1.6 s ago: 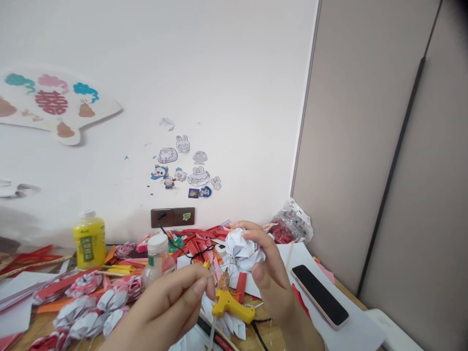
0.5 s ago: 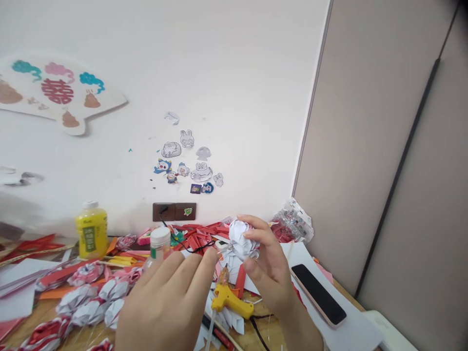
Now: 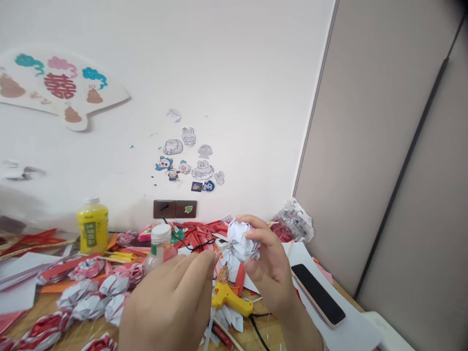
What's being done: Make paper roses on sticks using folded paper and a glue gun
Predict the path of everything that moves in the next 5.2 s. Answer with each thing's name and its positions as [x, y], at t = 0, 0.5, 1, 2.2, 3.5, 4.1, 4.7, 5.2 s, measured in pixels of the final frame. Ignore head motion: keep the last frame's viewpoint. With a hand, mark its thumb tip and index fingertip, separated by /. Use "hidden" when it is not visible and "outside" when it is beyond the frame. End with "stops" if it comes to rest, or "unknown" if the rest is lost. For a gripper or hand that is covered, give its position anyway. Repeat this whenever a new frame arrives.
left hand: [207, 269]/[212, 266] [216, 266]/[223, 256] [209, 267]/[212, 261] [207, 270]/[212, 265] [204, 272]/[211, 272] [205, 276]/[212, 268] [205, 267]/[213, 264] [197, 267]/[214, 263]
right hand: [248, 259]/[245, 238] [248, 261]/[244, 239] [249, 264]/[245, 236] [248, 266]/[245, 239] [249, 271]/[248, 240] [248, 271]/[247, 240] [245, 268]/[243, 238] [245, 264]/[246, 232]

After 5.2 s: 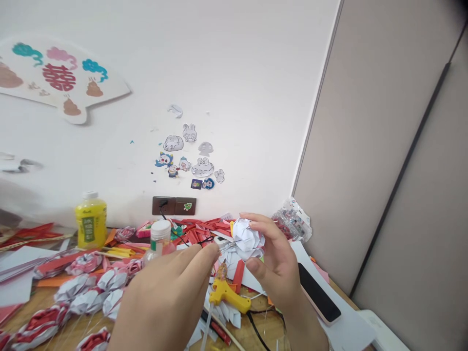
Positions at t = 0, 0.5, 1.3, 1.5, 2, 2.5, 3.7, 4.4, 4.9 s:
left hand: [198, 263]/[214, 259] [198, 262]/[212, 259] [198, 266]/[212, 262] [198, 268]/[212, 263] [196, 269]/[212, 260] [203, 262]/[223, 248] [199, 267]/[222, 249] [197, 267]/[221, 249] [203, 264]/[223, 245]

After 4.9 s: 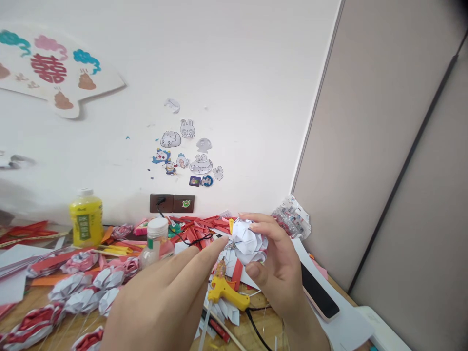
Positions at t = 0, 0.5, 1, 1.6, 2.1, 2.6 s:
left hand: [201, 263]/[222, 244] [211, 257]/[198, 262] [212, 267]/[203, 285] [209, 264]/[209, 259] [209, 269]/[209, 261] unknown

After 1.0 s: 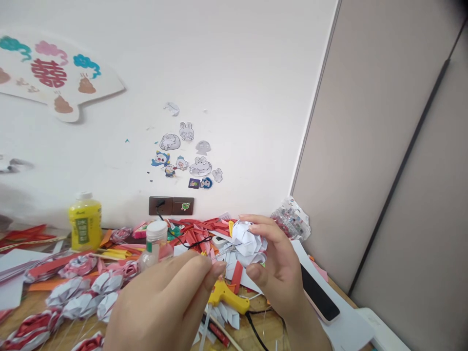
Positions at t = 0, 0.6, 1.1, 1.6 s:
left hand: [211, 270]/[202, 289] [208, 267]/[208, 263] [208, 273]/[208, 264] unknown

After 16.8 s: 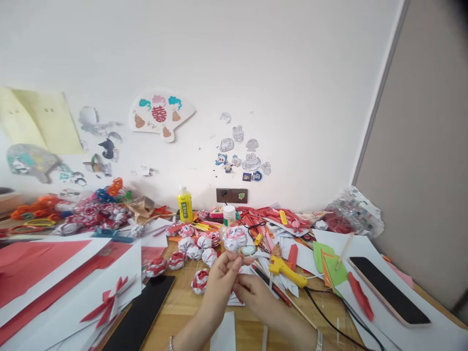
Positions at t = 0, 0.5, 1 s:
white and pink paper rose on a stick: [236, 240] [227, 260] [186, 248]
left hand: [244, 255]/[241, 264] [233, 278]/[242, 290] [195, 262]/[189, 262]
right hand: [228, 280]/[228, 299] [220, 305]/[212, 317] [231, 289]/[227, 307]

